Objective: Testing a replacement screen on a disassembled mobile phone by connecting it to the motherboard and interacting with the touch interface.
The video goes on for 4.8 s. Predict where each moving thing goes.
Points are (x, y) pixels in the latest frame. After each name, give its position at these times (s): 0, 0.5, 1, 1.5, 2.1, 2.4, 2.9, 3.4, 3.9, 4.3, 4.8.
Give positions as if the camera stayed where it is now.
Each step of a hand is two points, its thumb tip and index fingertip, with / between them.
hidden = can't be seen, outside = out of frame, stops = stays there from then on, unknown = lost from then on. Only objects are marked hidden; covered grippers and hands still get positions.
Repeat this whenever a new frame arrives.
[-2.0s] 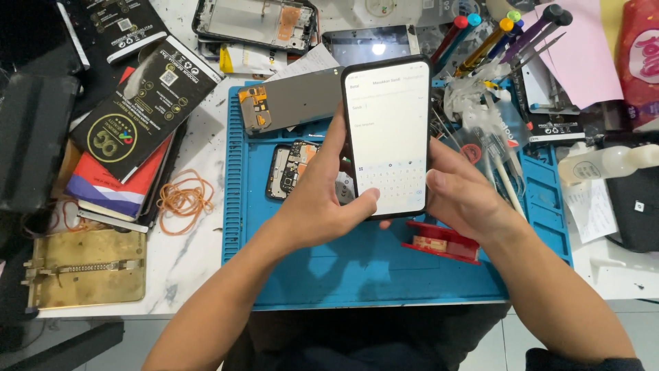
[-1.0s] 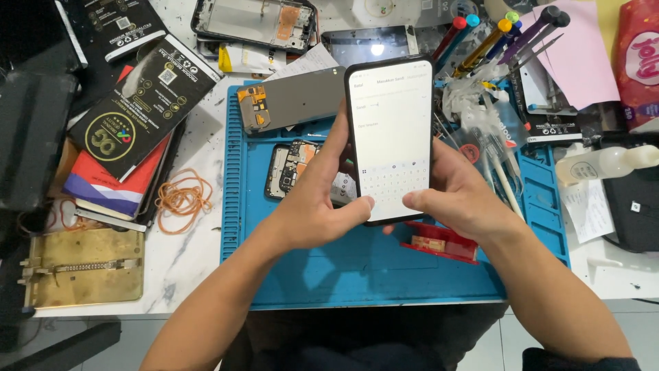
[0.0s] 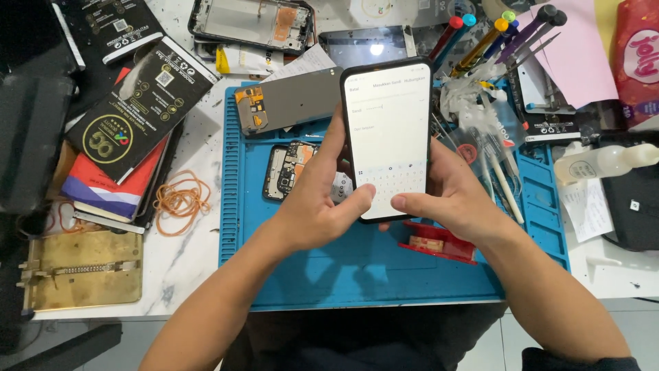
black smartphone with lit screen: (387, 141) (385, 141) (386, 141) (387, 141) (394, 147) (393, 146) (387, 145) (378, 137) stops
left hand: (373, 183)/(352, 95) (377, 181)/(348, 91) (354, 154)/(353, 93) (352, 144)/(357, 102) (360, 154)/(364, 107) (358, 153)/(363, 106) (351, 145)/(362, 104) (342, 140)/(348, 98) stops
right hand: (395, 201)/(390, 140) (396, 204)/(386, 135) (411, 196)/(385, 134) (422, 156)/(392, 129) (432, 151)/(428, 97) (434, 151)/(439, 95) (438, 151)/(444, 94) (417, 168)/(435, 96) (404, 167)/(412, 89) (386, 199)/(374, 133) (389, 202)/(374, 136)

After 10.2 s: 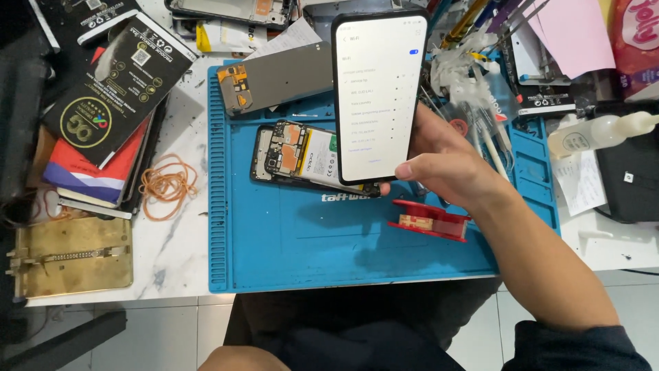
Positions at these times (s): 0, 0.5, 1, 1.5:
black smartphone with lit screen: (376, 98) (380, 101) (382, 98) (392, 92)
right hand: (397, 170)/(374, 92) (396, 173)/(373, 99) (398, 171)/(377, 95) (390, 178)/(392, 83)

